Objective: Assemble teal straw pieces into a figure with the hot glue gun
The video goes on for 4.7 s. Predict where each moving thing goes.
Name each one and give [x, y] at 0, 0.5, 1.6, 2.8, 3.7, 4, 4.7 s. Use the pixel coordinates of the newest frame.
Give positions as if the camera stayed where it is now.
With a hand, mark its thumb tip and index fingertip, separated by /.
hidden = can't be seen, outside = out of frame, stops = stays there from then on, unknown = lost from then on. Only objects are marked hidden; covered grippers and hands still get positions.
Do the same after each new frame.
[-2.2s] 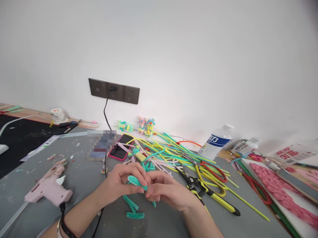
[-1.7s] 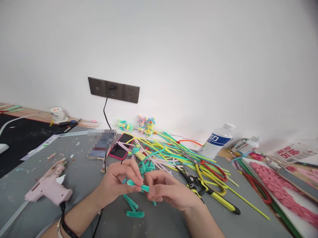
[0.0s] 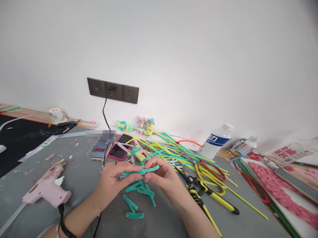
folded teal pipe-cleaner piece: [141, 172] [143, 182] [140, 168] [138, 172] stops
left hand: [141, 174]/[144, 170] [138, 164]/[145, 181] [142, 167]/[139, 170] [136, 160]/[127, 168] [140, 167]/[133, 177] [139, 164]/[132, 176] [138, 161]/[136, 174]
right hand: [144, 175]/[146, 170] [146, 182]/[147, 182] [145, 172]/[148, 176] [141, 179]/[147, 181] [135, 174]/[137, 190] [135, 174]/[137, 193] [138, 173]/[140, 194]

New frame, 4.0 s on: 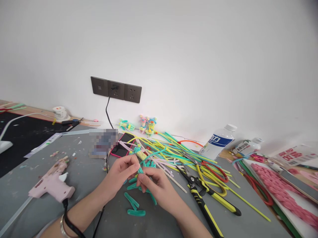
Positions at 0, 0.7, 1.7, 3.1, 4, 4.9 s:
folded teal pipe-cleaner piece: [140, 170] [141, 169] [146, 168] [146, 176] [146, 170] [144, 169]
left hand: [141, 163]/[134, 174] [140, 159]/[138, 172] [146, 169]/[143, 169] [150, 179]/[143, 181] [146, 168]/[141, 174] [144, 164]/[138, 171]
right hand: [137, 172]/[139, 191] [140, 171]/[142, 191] [144, 169]/[146, 170] [147, 170]/[148, 174] [149, 167]/[151, 170] [146, 172]/[148, 177]

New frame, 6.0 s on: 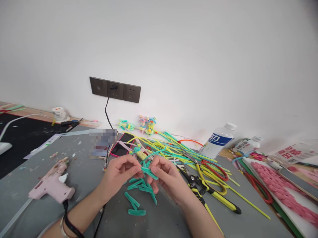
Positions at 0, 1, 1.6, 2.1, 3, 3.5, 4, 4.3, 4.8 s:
left hand: [141, 166]/[140, 170] [142, 172]/[142, 174] [141, 168]/[141, 172] [145, 172]/[145, 168] [143, 168]/[143, 168] stops
right hand: [150, 166]/[153, 172] [146, 171]/[147, 173] [145, 166]/[147, 173] [145, 167]/[148, 172] [146, 167]/[147, 169] [146, 165]/[149, 170] [148, 164]/[148, 168] [148, 164]/[148, 166] [149, 164]/[149, 166]

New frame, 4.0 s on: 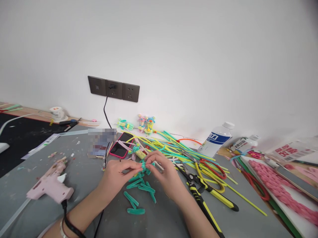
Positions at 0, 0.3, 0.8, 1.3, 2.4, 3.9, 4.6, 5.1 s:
left hand: [140, 167]/[141, 170] [139, 168]/[141, 170] [141, 167]/[141, 165] [141, 162]/[141, 165] [144, 165]/[141, 163] [138, 159]/[138, 154] [140, 161]/[140, 160] [142, 164]/[140, 164]
right hand: [147, 163]/[147, 168] [147, 164]/[147, 165] [148, 163]/[148, 165] [149, 161]/[149, 165] [165, 149]/[162, 152] [150, 166]/[166, 186] [152, 170]/[171, 186] [151, 169]/[154, 177]

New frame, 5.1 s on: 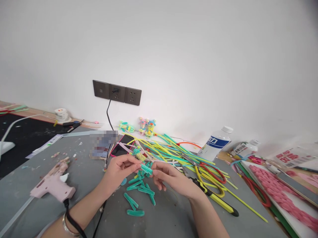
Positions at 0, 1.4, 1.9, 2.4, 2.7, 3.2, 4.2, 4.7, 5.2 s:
left hand: [142, 166]/[140, 165] [140, 166]/[141, 167] [147, 175]/[145, 176] [145, 169]/[141, 178] [144, 169]/[138, 179] [146, 169]/[142, 175] [142, 163]/[140, 170] [141, 162]/[139, 168] [142, 164]/[135, 181]
right hand: [151, 170]/[154, 179] [153, 167]/[154, 172] [153, 163]/[148, 165] [147, 167]/[144, 170] [147, 167]/[144, 172] [149, 166]/[145, 168] [143, 170]/[145, 176] [142, 175]/[147, 177] [143, 176]/[148, 179]

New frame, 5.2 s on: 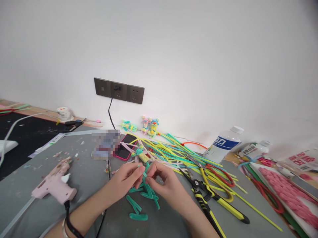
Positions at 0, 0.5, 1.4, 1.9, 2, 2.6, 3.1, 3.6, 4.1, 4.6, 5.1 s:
folded teal pipe-cleaner piece: [145, 174] [145, 174] [149, 170] [149, 177] [148, 179] [149, 181] [148, 181] [147, 180] [146, 176] [144, 175] [145, 178]
left hand: [145, 165]/[138, 183] [143, 165]/[135, 183] [149, 173]/[147, 172] [151, 173]/[146, 179] [151, 175]/[147, 181] [153, 182]/[144, 182] [154, 183]/[149, 187] [153, 180]/[147, 181] [148, 167]/[142, 171] [146, 164]/[144, 168] [147, 174]/[145, 178]
right hand: [146, 178]/[151, 181] [148, 176]/[151, 182] [151, 170]/[153, 167] [151, 174]/[151, 175] [150, 175]/[150, 177] [151, 172]/[150, 176] [148, 172]/[149, 178] [148, 173]/[151, 176] [150, 174]/[151, 182] [146, 172]/[148, 178] [146, 180]/[147, 181]

